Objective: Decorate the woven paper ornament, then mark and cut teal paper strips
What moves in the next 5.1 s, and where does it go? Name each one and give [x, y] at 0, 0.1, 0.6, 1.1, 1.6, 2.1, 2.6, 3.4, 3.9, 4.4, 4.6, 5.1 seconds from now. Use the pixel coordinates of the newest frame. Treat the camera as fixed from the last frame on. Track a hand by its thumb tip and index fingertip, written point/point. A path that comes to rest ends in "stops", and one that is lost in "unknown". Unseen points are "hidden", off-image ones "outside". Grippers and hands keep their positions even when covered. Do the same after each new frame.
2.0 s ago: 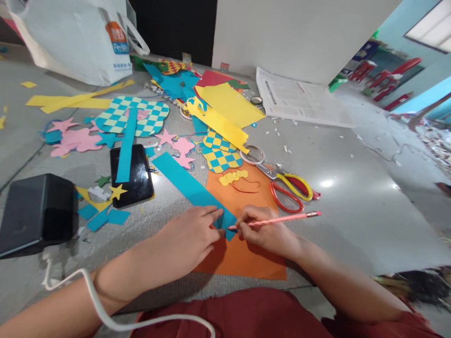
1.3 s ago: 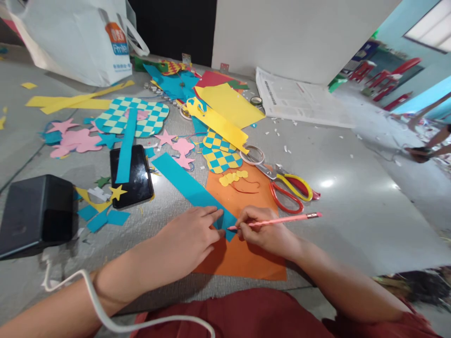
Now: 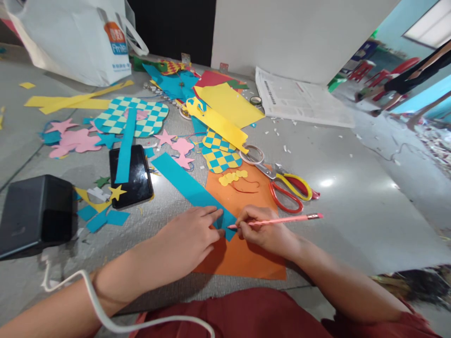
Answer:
pink pencil: [276, 221] [276, 221] [276, 220] [296, 217] [292, 219] [281, 218] [280, 219] [273, 215] [269, 215] [269, 212] [274, 209] [275, 209]
left hand: [216, 241]/[217, 243] [216, 241]/[217, 243] [216, 241]/[218, 243] [215, 239]/[218, 241] [217, 238]/[216, 243] [211, 242]/[218, 243] [207, 247]/[217, 244] [209, 245]/[217, 243] stops
right hand: [239, 224]/[240, 230] [239, 224]/[240, 230] [239, 223]/[241, 229] [256, 207]/[253, 208] [250, 210]/[247, 213] [243, 217]/[242, 224] [242, 218]/[241, 224] [240, 220]/[234, 224] [238, 221]/[235, 226] [240, 222]/[237, 223] [243, 220]/[244, 222] [243, 219]/[247, 223]

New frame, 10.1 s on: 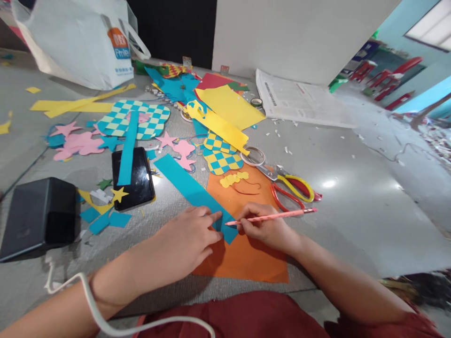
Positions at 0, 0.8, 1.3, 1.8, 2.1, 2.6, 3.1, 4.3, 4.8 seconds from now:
pink pencil: [271, 217] [270, 218] [268, 218] [269, 215] [269, 216] [269, 217] [269, 216] [257, 233] [255, 230]
left hand: [212, 247]/[217, 246] [213, 247]/[217, 246] [213, 247]/[217, 248] [212, 247]/[217, 248] [212, 247]/[217, 247] [212, 246]/[217, 247] [212, 246]/[217, 247] [214, 239]/[220, 236] [213, 228]/[218, 227]
right hand: [239, 221]/[239, 228] [238, 223]/[237, 228] [237, 223]/[236, 228] [239, 222]/[240, 225] [237, 223]/[237, 227] [237, 223]/[237, 228] [239, 223]/[239, 228] [237, 229]/[237, 219] [237, 224]/[237, 218]

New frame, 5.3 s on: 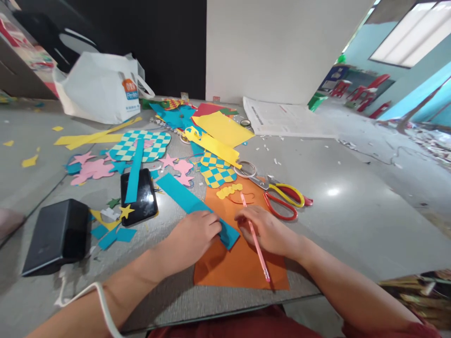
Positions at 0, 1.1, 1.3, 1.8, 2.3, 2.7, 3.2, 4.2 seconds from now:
pink pencil: [255, 238] [261, 250] [255, 242] [178, 261] stops
wide teal paper strip: [196, 207] [206, 202] [204, 201] [190, 193] [184, 191] [181, 193] [178, 194] [165, 189]
scissors with red and yellow handles: [272, 189] [272, 189] [272, 189] [272, 189] [272, 189] [268, 188] [277, 187] [261, 147]
orange paper sheet: [241, 242] [241, 242] [241, 242] [241, 242] [241, 242] [241, 242] [241, 242] [211, 208]
thin white tape roll: [245, 169] [245, 169] [245, 169] [245, 169] [245, 169] [245, 169] [265, 168] [217, 165]
left hand: [213, 232]/[216, 237] [231, 222]/[225, 219] [224, 217]/[216, 223] [217, 209]/[210, 217] [216, 211]/[211, 208] [213, 210]/[206, 211] [207, 208]/[204, 206] [204, 210]/[202, 206]
right hand: [242, 226]/[236, 224] [233, 223]/[235, 217] [238, 218]/[232, 217] [242, 209]/[232, 204] [263, 189]/[255, 186] [269, 196]/[269, 187] [271, 198]/[272, 185] [268, 165]/[263, 153]

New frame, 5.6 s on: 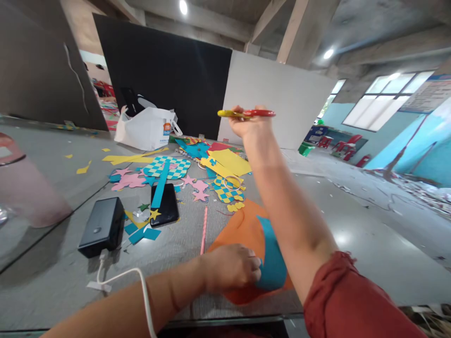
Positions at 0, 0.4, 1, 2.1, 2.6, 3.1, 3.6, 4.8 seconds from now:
wide teal paper strip: [275, 263] [278, 273] [284, 291] [177, 182] [182, 178] stops
orange paper sheet: [243, 239] [250, 250] [264, 271] [249, 257] stops

